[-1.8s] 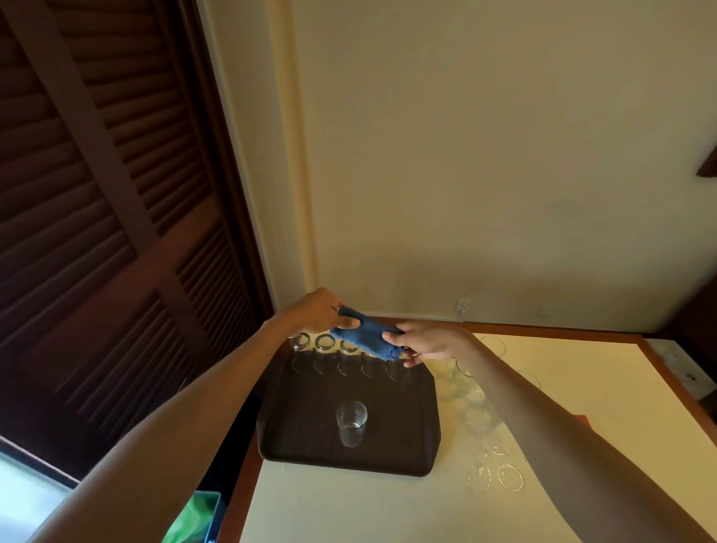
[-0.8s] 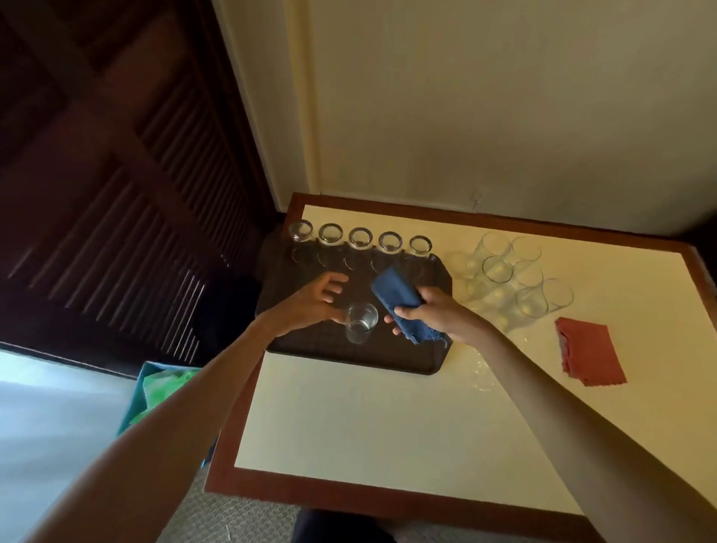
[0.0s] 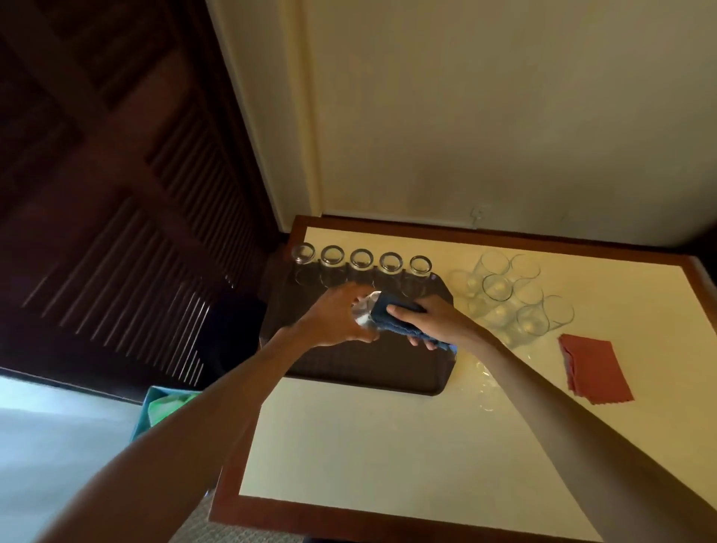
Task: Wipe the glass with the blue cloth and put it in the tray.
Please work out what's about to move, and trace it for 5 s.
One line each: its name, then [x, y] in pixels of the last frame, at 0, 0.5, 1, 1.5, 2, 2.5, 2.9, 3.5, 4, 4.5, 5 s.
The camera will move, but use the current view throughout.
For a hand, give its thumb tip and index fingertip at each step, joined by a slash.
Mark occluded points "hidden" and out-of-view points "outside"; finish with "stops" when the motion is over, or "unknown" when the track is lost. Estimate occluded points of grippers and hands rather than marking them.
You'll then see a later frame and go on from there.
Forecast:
blue cloth: [403, 317] [422, 294] [410, 258] [389, 244] [404, 240] [404, 220] [394, 219] [397, 212] [397, 213] [388, 208] [396, 219]
clear drinking glass: [367, 310] [386, 271] [392, 250] [387, 249] [410, 229] [409, 220] [399, 227] [399, 219] [403, 213] [390, 216] [408, 212]
left hand: [377, 337]/[377, 296] [386, 303]/[400, 251] [372, 190]/[378, 240] [379, 201]/[393, 246] [386, 179]/[385, 207] [381, 174]/[387, 207] [390, 163]/[396, 215] [385, 149]/[395, 195] [380, 152]/[388, 204] [365, 121]/[398, 202] [381, 128]/[395, 176]
right hand: [390, 308]/[397, 324] [400, 275]/[396, 288] [389, 245]/[419, 267] [434, 235]/[429, 235] [379, 213]/[387, 227] [410, 224]/[418, 218] [444, 215]/[430, 206] [441, 218]/[432, 201] [399, 206]/[418, 212] [439, 201]/[437, 197] [388, 208]/[403, 211]

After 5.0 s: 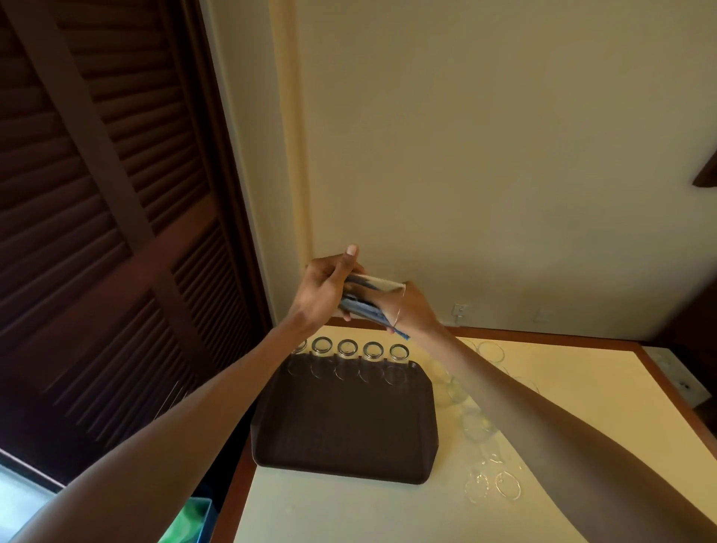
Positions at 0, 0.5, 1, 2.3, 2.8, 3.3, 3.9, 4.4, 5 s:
blue cloth: [369, 308] [365, 302] [361, 295] [363, 292] [358, 288] [360, 296] [371, 291] [380, 310] [369, 350]
clear drinking glass: [371, 299] [369, 290] [361, 297] [363, 291] [357, 289] [361, 295] [372, 288] [370, 283] [312, 294]
left hand: [350, 248]/[363, 277] [358, 245]/[353, 271] [354, 251]/[352, 279] [350, 247]/[351, 272] [351, 250]/[356, 274] [356, 253]/[363, 276] [368, 246]/[374, 266] [369, 255]/[361, 260] [305, 266]/[300, 270]
right hand: [361, 300]/[374, 302] [354, 281]/[360, 300] [366, 289]/[377, 293] [361, 284]/[373, 292] [381, 278]/[383, 279] [375, 295]/[378, 296] [374, 289]/[383, 290] [362, 284]/[362, 314] [359, 325]/[351, 335]

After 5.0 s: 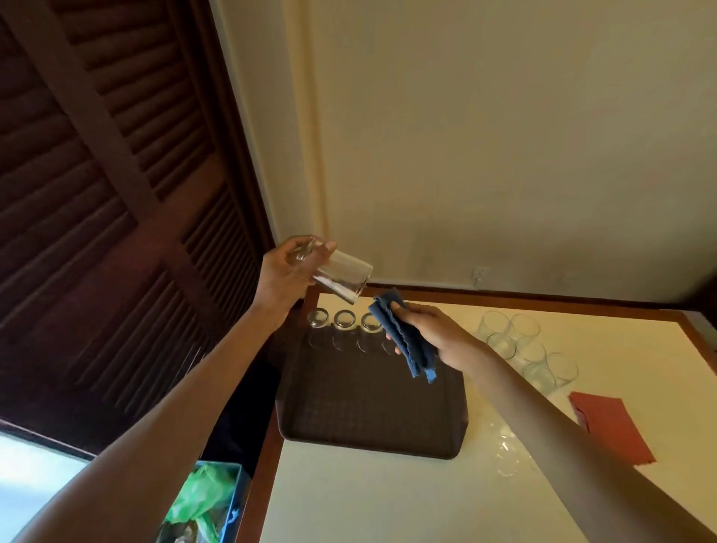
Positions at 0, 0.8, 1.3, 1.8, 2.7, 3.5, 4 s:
blue cloth: [403, 335] [368, 362] [367, 360] [379, 360] [607, 371] [635, 372] [548, 340]
clear drinking glass: [338, 272] [313, 351] [318, 351] stops
clear drinking glass: [534, 381] [534, 381] [534, 381] [534, 381] [534, 381] [549, 381] [551, 307]
left hand: [332, 244]/[325, 246] [323, 352]/[308, 331] [326, 355]/[310, 329] [327, 357]/[305, 319] [529, 367]/[518, 354] [558, 404]/[544, 361] [561, 321]/[534, 285]
right hand: [391, 307]/[382, 317] [374, 356]/[372, 349] [359, 328]/[360, 349] [370, 341]/[371, 349] [625, 348]/[613, 351] [643, 348]/[630, 359] [560, 308]/[546, 326]

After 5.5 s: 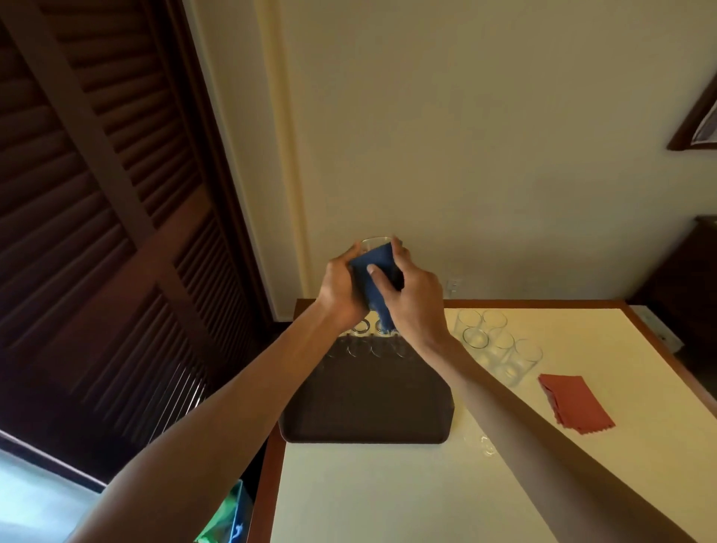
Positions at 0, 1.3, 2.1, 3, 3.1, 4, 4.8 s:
blue cloth: [376, 280] [389, 259] [381, 245] [381, 269] [385, 250] [394, 251] [387, 259]
clear drinking glass: [374, 264] [372, 264] [373, 237] [380, 250] [377, 259] [381, 243] [374, 239]
left hand: [356, 247]/[388, 256] [361, 230]/[383, 243] [367, 193]/[379, 221] [365, 220]/[383, 243] [363, 225]/[386, 241] [375, 198]/[384, 222] [379, 195]/[363, 212]
right hand: [376, 263]/[399, 233] [394, 224]/[378, 251] [394, 205]/[361, 242] [379, 244]/[382, 256] [384, 227]/[388, 238] [403, 201]/[384, 223] [394, 212]/[366, 231]

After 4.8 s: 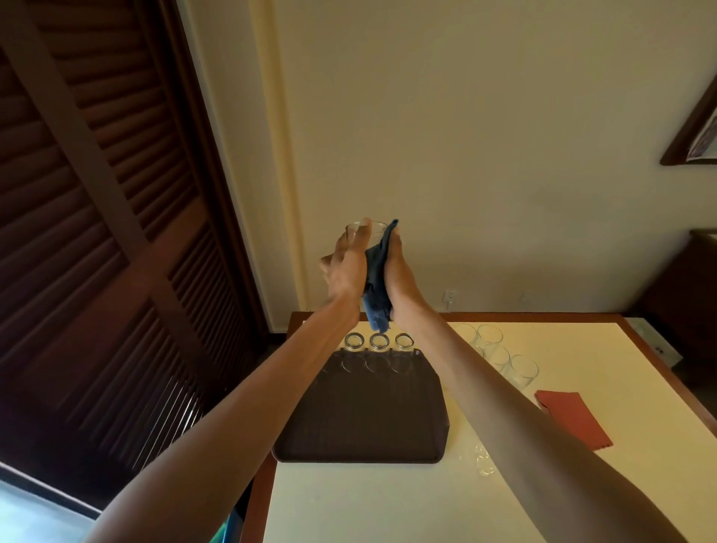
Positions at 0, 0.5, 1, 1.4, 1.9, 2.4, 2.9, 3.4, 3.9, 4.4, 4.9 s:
blue cloth: [379, 278] [384, 262] [365, 282] [382, 262] [371, 284] [377, 282] [384, 272] [383, 262] [379, 289] [395, 278] [400, 264]
clear drinking glass: [365, 257] [369, 259] [365, 255] [368, 266] [371, 256] [368, 255] [376, 259] [378, 257] [379, 255] [386, 256] [386, 260]
left hand: [369, 215]/[355, 230] [346, 231]/[375, 240] [342, 212]/[351, 239] [349, 222]/[370, 244] [351, 227]/[373, 251] [365, 216]/[363, 240] [363, 219]/[370, 240] [359, 237]/[383, 250] [366, 225]/[373, 247] [390, 214]/[380, 238] [372, 219]/[396, 237]
right hand: [385, 230]/[357, 249] [391, 211]/[365, 243] [372, 242]/[365, 265] [390, 215]/[370, 246] [369, 250]/[372, 262] [386, 236]/[357, 271] [391, 223]/[365, 240] [378, 235]/[381, 244] [383, 250]/[377, 263] [406, 230]/[372, 260] [409, 216]/[383, 243]

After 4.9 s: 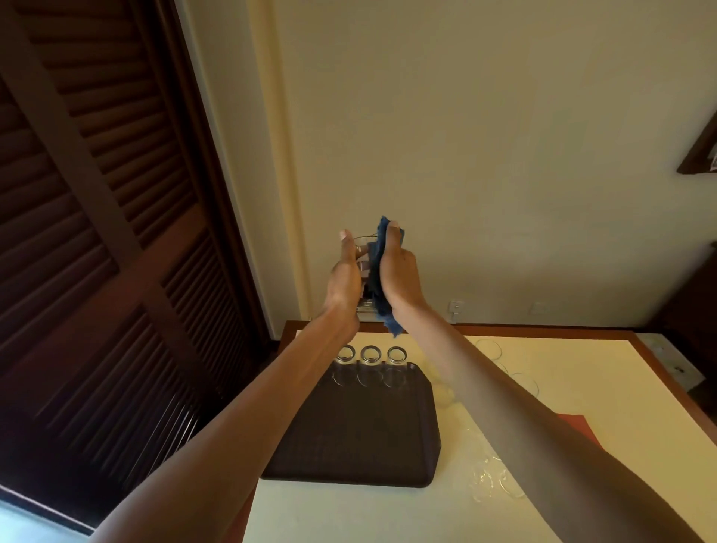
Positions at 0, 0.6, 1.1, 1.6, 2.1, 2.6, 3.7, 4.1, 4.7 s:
blue cloth: [382, 277] [381, 273] [368, 298] [376, 302] [383, 287] [384, 280] [387, 278] [378, 314] [390, 301]
clear drinking glass: [365, 273] [364, 276] [370, 265] [369, 259] [368, 262] [370, 270] [373, 263] [369, 256] [378, 253]
left hand: [349, 229]/[378, 249] [344, 244]/[380, 258] [350, 232]/[362, 258] [364, 218]/[360, 240] [369, 224]/[365, 244] [361, 227]/[379, 246] [362, 224]/[378, 240] [357, 214]/[357, 231] [386, 226]/[364, 217]
right hand: [391, 226]/[365, 255] [386, 231]/[375, 255] [370, 255]/[369, 272] [388, 245]/[363, 288] [392, 231]/[364, 270] [398, 229]/[373, 267] [396, 226]/[378, 260] [394, 255]/[360, 284] [412, 251]/[376, 275]

